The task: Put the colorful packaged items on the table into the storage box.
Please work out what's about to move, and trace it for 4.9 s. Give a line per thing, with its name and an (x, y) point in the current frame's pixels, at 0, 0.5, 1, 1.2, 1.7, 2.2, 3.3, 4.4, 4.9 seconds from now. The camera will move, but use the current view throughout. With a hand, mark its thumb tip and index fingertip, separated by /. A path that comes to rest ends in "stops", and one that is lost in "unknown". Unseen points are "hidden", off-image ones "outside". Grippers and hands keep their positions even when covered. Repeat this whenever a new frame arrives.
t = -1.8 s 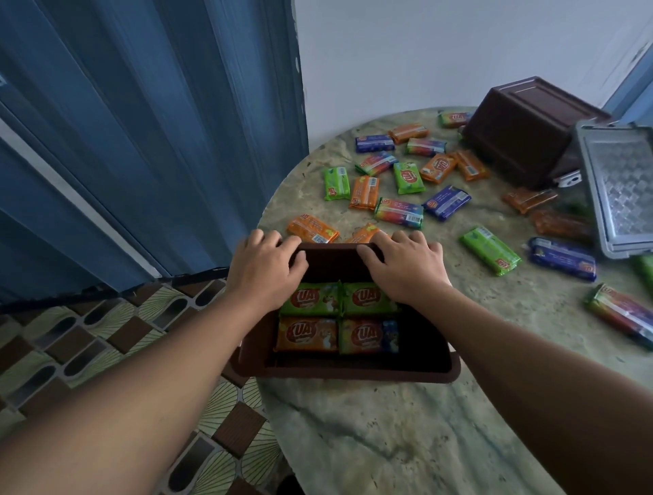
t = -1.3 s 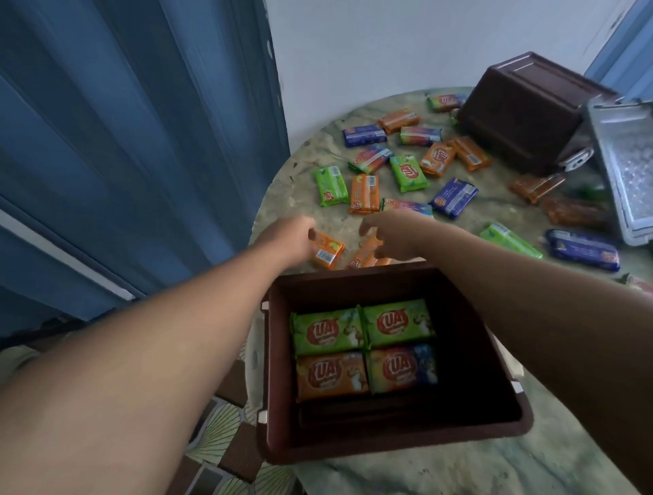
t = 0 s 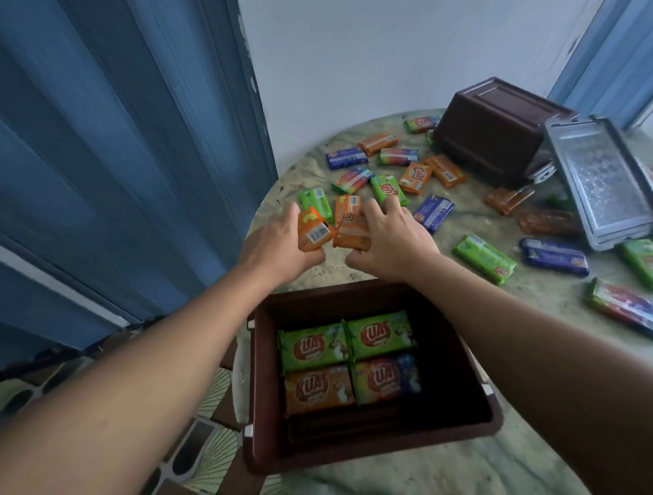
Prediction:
orange packet: (312, 231) (331, 359) (333, 373) (337, 368) (339, 365) (337, 363) (336, 375) (336, 374) (304, 282)
orange packet: (353, 232) (368, 338) (367, 358) (368, 352) (370, 348) (368, 339) (361, 325) (372, 355) (372, 336)
left hand: (324, 251)/(299, 220) (347, 393)/(325, 337) (330, 389)/(328, 348) (348, 392)/(335, 348) (339, 349)/(336, 342) (346, 386)/(336, 343) (336, 402)/(336, 346) (332, 394)/(340, 351) (349, 362)/(333, 330)
right hand: (347, 255)/(364, 212) (380, 379)/(372, 320) (377, 389)/(367, 340) (375, 396)/(368, 342) (376, 396)/(370, 340) (376, 389)/(372, 333) (372, 357)/(359, 332) (369, 409)/(366, 357) (375, 339)/(374, 323)

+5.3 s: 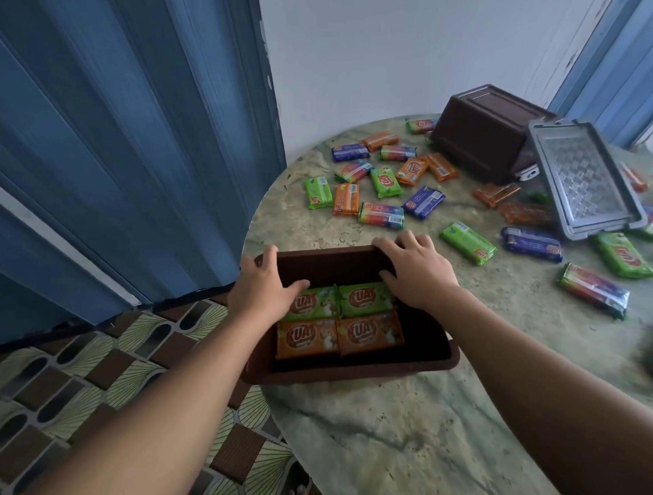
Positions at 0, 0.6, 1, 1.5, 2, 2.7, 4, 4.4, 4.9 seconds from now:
brown plastic storage box: (349, 316) (336, 290) (334, 265) (335, 252) (330, 243) stops
orange packet: (347, 199) (347, 199) (347, 199) (347, 199) (347, 199) (355, 206) (324, 205) (326, 223) (326, 228)
rainbow packet: (382, 215) (382, 215) (382, 215) (382, 215) (382, 215) (376, 219) (361, 224) (351, 243) (351, 243)
left hand: (307, 278)/(273, 252) (271, 237)/(280, 219) (279, 211)/(299, 190) (297, 196)/(308, 180) (329, 190)/(328, 176) (360, 203)/(352, 186) (323, 227)/(329, 189) (317, 232)/(329, 219) (317, 224)/(335, 213)
right hand: (379, 272)/(375, 241) (380, 246)/(382, 230) (380, 232)/(387, 213) (385, 222)/(392, 207) (377, 193)/(386, 216) (374, 215)/(375, 203) (349, 235)/(370, 211) (348, 256)/(359, 228) (345, 254)/(361, 231)

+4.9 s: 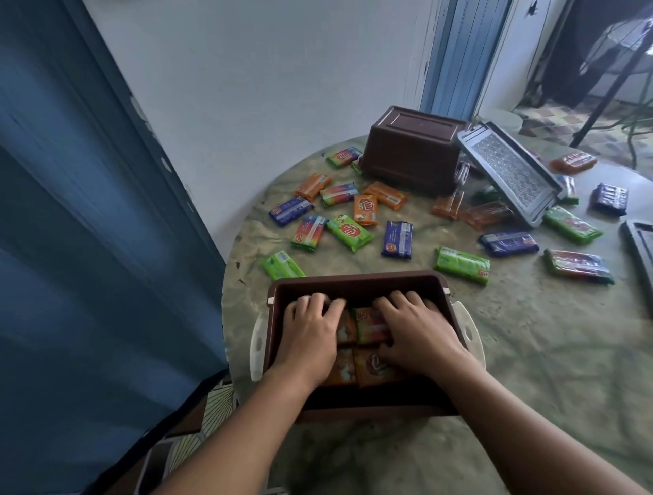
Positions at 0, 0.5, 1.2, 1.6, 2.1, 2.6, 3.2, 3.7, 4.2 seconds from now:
brown plastic storage box: (362, 347) (362, 347) (362, 347) (362, 347) (362, 347) (366, 348) (365, 341) (355, 325) (355, 325)
orange packet: (345, 328) (344, 326) (342, 326) (343, 325) (342, 325) (318, 308) stops
rainbow packet: (371, 326) (373, 323) (370, 309) (371, 326) (369, 324) (370, 305) stops
left hand: (326, 323)/(338, 300) (342, 340)/(335, 307) (337, 338)/(333, 304) (343, 339)/(333, 305) (344, 337)/(339, 307) (330, 314)/(322, 296) (321, 288)/(298, 276) (314, 277)/(292, 262) (292, 230)/(274, 250)
right hand: (380, 347)/(377, 308) (381, 345)/(376, 305) (382, 307)/(376, 291) (378, 318)/(373, 297) (375, 338)/(361, 316) (385, 289)/(385, 267) (378, 282)/(379, 268) (369, 270)/(369, 255) (359, 240)/(373, 264)

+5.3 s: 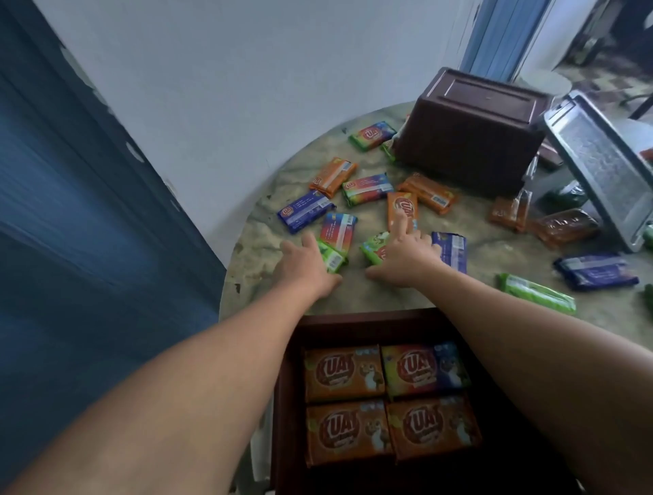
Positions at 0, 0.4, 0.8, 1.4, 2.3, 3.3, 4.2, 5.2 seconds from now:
green packet: (329, 256) (350, 250) (360, 415) (369, 406) (365, 403) (361, 400) (358, 395) (294, 338)
green packet: (379, 248) (421, 223) (419, 382) (412, 396) (418, 393) (417, 395) (409, 404) (368, 348)
left hand: (340, 276)/(303, 237) (374, 275)/(326, 236) (385, 468)/(365, 388) (381, 447)/(364, 423) (362, 460)/(365, 377) (363, 453)/(366, 389) (365, 449)/(364, 397) (343, 373)/(317, 327)
right hand: (367, 271)/(401, 211) (397, 261)/(447, 191) (425, 440)/(430, 353) (425, 434)/(401, 366) (422, 469)/(428, 372) (431, 401)/(432, 367) (411, 447)/(400, 385) (444, 369)/(449, 327)

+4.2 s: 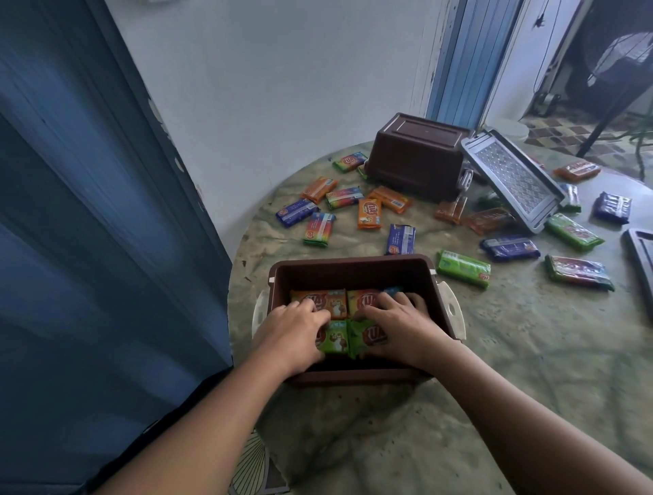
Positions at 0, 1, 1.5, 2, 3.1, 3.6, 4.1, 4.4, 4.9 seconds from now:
brown plastic storage box: (355, 320) (357, 322) (353, 318) (320, 287) (313, 272) (309, 279) stops
green packet: (333, 337) (285, 291) stops
green packet: (368, 338) (336, 297) stops
blue packet: (297, 212) (297, 212) (297, 212) (297, 212) (297, 212) (297, 212) (304, 207) (311, 212) (313, 219)
rainbow packet: (318, 229) (318, 229) (318, 229) (318, 229) (318, 229) (318, 229) (318, 229) (318, 220) (323, 216)
left hand: (329, 344)/(330, 314) (313, 290)/(297, 260) (280, 271)/(276, 264) (260, 244)/(256, 238) (259, 231)/(264, 217) (279, 210)/(275, 225) (297, 213)/(292, 208) (304, 218)/(302, 209) (308, 228)/(299, 206)
right hand: (362, 347)/(356, 310) (379, 285)/(382, 259) (383, 269)/(386, 255) (354, 242)/(355, 229) (342, 234)/(353, 221) (327, 197)/(340, 225) (311, 214)/(332, 210) (301, 228)/(334, 213) (311, 230)/(340, 216)

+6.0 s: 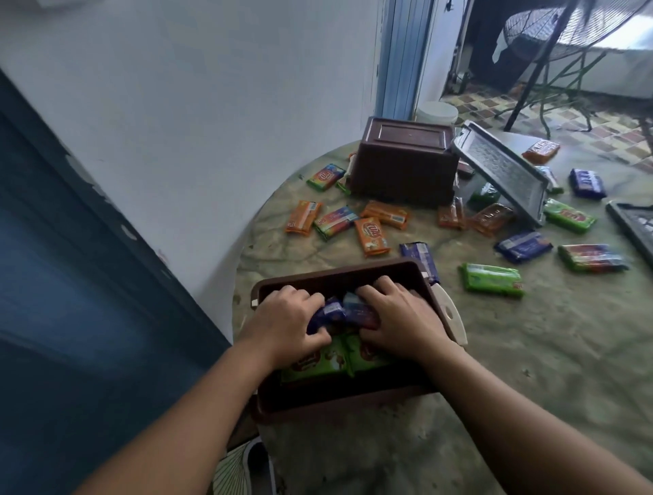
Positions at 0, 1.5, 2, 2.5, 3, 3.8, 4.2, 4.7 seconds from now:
left hand: (325, 328)/(318, 311) (324, 323)/(323, 309) (326, 323)/(323, 307) (326, 323)/(323, 307) (328, 326)/(325, 305) (329, 326)/(325, 309) (332, 326)/(327, 310) (299, 287)/(267, 279)
right hand: (359, 332)/(358, 292) (371, 302)/(366, 285) (378, 286)/(367, 273) (377, 289)/(385, 283) (359, 331)/(354, 292) (351, 328)/(354, 291) (350, 330)/(353, 293) (373, 286)/(375, 255)

